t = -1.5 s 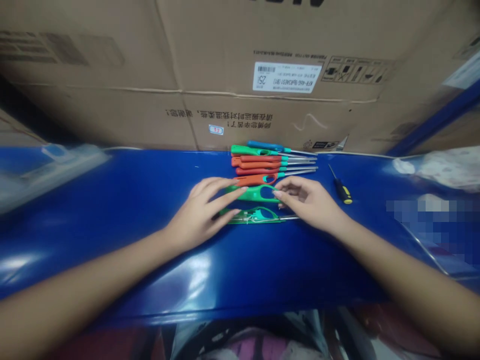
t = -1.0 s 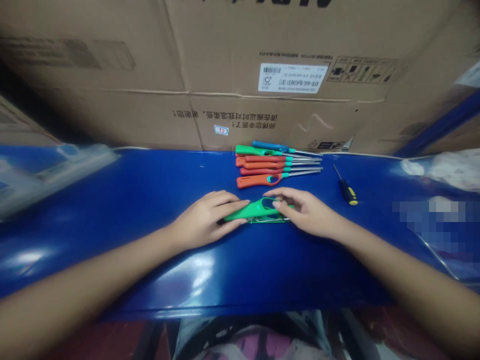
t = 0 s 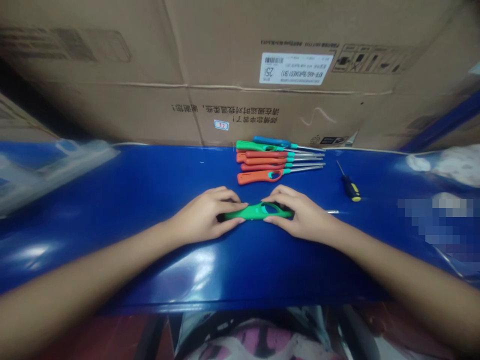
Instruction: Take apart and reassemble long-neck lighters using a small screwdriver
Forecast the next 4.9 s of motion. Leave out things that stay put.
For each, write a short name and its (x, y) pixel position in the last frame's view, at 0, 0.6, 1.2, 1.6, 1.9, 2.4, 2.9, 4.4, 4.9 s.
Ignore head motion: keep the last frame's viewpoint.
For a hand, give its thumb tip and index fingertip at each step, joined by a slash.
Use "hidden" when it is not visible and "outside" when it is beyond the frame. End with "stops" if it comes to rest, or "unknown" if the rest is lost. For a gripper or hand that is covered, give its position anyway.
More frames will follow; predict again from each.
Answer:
left hand: (243, 220)/(251, 210) (241, 217)/(250, 203) (242, 212)/(247, 207) (240, 210)/(245, 205) (245, 218)/(251, 207) (241, 218)/(249, 209) (240, 215)/(249, 205) (240, 219)/(250, 210) (242, 224)/(252, 213)
right hand: (267, 218)/(261, 206) (272, 213)/(266, 207) (272, 209)/(267, 203) (273, 209)/(273, 205) (269, 214)/(270, 211) (275, 213)/(273, 210) (276, 208)/(273, 204) (277, 211)/(274, 205) (272, 219)/(277, 219)

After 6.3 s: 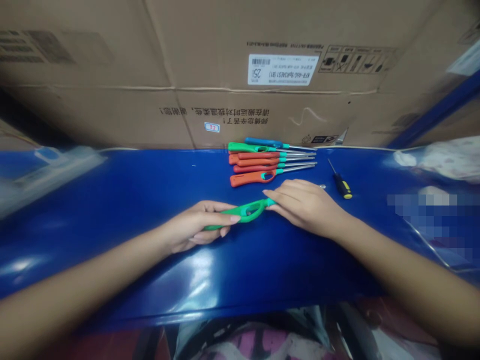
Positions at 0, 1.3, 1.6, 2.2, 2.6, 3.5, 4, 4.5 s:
green long-neck lighter: (246, 212) (243, 223) (247, 204) (249, 203) (249, 206) (252, 208) (247, 219) (259, 223)
black and yellow screwdriver: (341, 185) (341, 185) (341, 185) (341, 185) (341, 185) (284, 125) (194, 157) (247, 155)
tiny metal screw: (193, 166) (193, 166) hidden hidden hidden hidden (177, 169) (209, 182)
left hand: (242, 221)/(247, 219) (235, 224)/(238, 228) (232, 204)/(233, 209) (237, 211)/(237, 202) (235, 216)/(243, 203) (234, 220)/(244, 205) (234, 231)/(247, 215) (241, 241)/(253, 222)
right hand: (269, 209)/(265, 196) (265, 218)/(261, 213) (271, 203)/(270, 199) (269, 207)/(270, 206) (269, 207)/(267, 197) (270, 133)/(271, 125) (195, 161)/(200, 154) (249, 143)/(250, 146)

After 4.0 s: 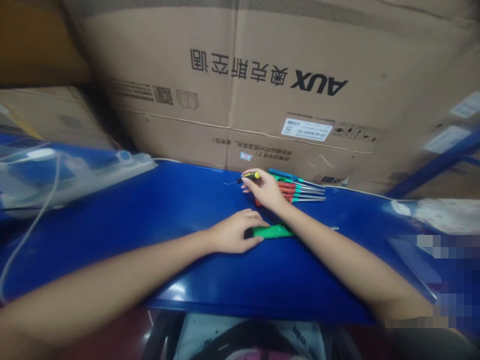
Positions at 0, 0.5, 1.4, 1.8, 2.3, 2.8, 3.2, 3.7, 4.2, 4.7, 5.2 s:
green long-neck lighter: (273, 232) (283, 236) (302, 231) stops
black and yellow screwdriver: (250, 177) (292, 183) (319, 201) (320, 201) (320, 201) (325, 201) (324, 202) (327, 203) (331, 194) (334, 195) (329, 197)
tiny metal screw: (225, 183) (254, 196) (287, 227) (286, 223) (287, 223) (291, 223) (290, 225) (289, 227) (298, 224) (303, 218) (296, 224)
left hand: (262, 240)/(272, 228) (268, 248)/(278, 234) (293, 234)/(293, 219) (293, 230)/(292, 223) (291, 229)/(290, 227) (291, 230)/(290, 230) (290, 233)/(288, 231) (290, 235)/(288, 233) (291, 233)/(286, 232) (293, 236)/(291, 227) (292, 234)/(291, 235)
right hand: (242, 180)/(243, 175) (289, 175)/(285, 176) (323, 193)/(318, 194) (325, 192)/(320, 194) (327, 192)/(322, 194) (331, 191)/(327, 194) (331, 195)/(327, 196) (331, 198)/(329, 197) (318, 196)/(323, 172) (322, 203)/(337, 177) (317, 206)/(333, 181)

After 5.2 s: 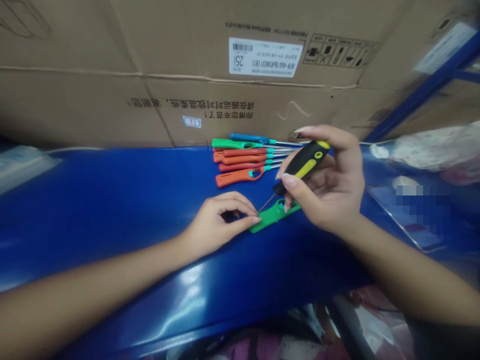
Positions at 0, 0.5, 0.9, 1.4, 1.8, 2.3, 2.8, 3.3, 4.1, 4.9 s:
green long-neck lighter: (270, 216) (271, 215) (269, 214) (267, 219) (267, 220) (265, 223) (268, 218) (266, 222) (266, 222) (262, 227)
black and yellow screwdriver: (299, 166) (307, 165) (331, 148) (292, 181) (289, 184) (283, 190) (283, 181) (284, 194) (283, 192) (284, 206)
left hand: (260, 221)/(259, 222) (261, 238)/(266, 211) (252, 211)/(259, 205) (262, 243)/(275, 216) (262, 242)/(276, 217) (262, 242)/(273, 224) (261, 241)/(272, 216) (262, 240)/(273, 219) (262, 240)/(273, 219) (261, 241)/(272, 227)
right hand: (283, 182)/(302, 134) (290, 180)/(310, 134) (320, 154)/(345, 113) (278, 197)/(288, 154) (275, 203)/(285, 158) (273, 209)/(276, 162) (282, 184)/(269, 157) (283, 197)/(267, 169) (295, 186)/(261, 168) (303, 211)/(263, 197)

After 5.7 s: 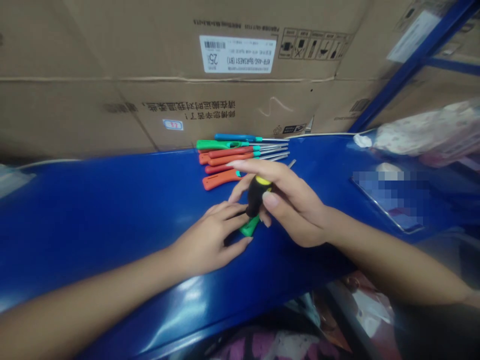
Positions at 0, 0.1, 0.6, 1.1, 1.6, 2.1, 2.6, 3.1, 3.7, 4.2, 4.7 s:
black and yellow screwdriver: (257, 195) (260, 200) (267, 198) (264, 203) (258, 194) (262, 198) (272, 200) (263, 203) (259, 203) (256, 205) (259, 191)
right hand: (265, 200)/(233, 170) (255, 212)/(235, 184) (252, 214)/(246, 182) (272, 199)/(245, 182) (272, 198)/(237, 170) (256, 210)/(241, 182) (256, 210)/(249, 190) (270, 208)/(238, 184) (265, 208)/(235, 184) (265, 220)/(231, 193) (261, 200)/(240, 174)

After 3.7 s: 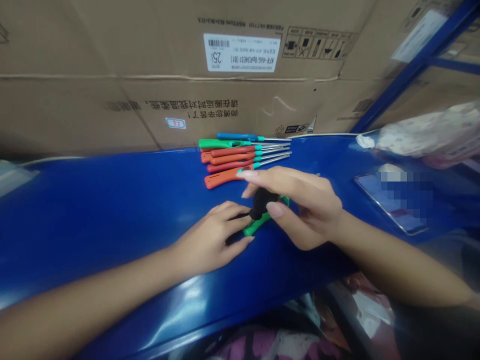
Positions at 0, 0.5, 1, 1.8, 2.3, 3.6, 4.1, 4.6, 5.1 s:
green long-neck lighter: (259, 223) (257, 225) (259, 221) (271, 213) (259, 197) (244, 123) (245, 140) hidden hidden
black and yellow screwdriver: (262, 202) (259, 204) (262, 190) hidden (427, 150) (427, 144) (434, 148) stops
orange long-neck lighter: (226, 177) (226, 177) (226, 177) (226, 177) (226, 177) (226, 177) (226, 177) (251, 223) (244, 234)
red-orange long-neck lighter: (227, 166) (227, 166) (227, 166) (227, 166) (227, 166) (227, 166) (227, 166) (268, 212) (266, 222)
orange long-neck lighter: (230, 159) (230, 159) (230, 159) (230, 159) (230, 159) (230, 159) (230, 159) (282, 189) (257, 204)
green long-neck lighter: (217, 144) (217, 144) (217, 144) (217, 144) (217, 144) (217, 144) (244, 153) (262, 158) (268, 159)
left hand: (252, 238)/(259, 228) (252, 238)/(257, 229) (252, 238)/(262, 225) (252, 231)/(261, 211) (245, 206)/(245, 194) (235, 138)/(244, 118) (251, 149)/(245, 136) (258, 184)/(249, 153) (265, 175)/(252, 153)
right hand: (269, 207)/(240, 183) (269, 219)/(236, 192) (265, 199)/(244, 173) (320, 135)/(326, 131) (316, 163)/(318, 158) (315, 163)/(315, 158) (309, 158)/(310, 148) (267, 189)/(258, 158) (260, 189)/(255, 159)

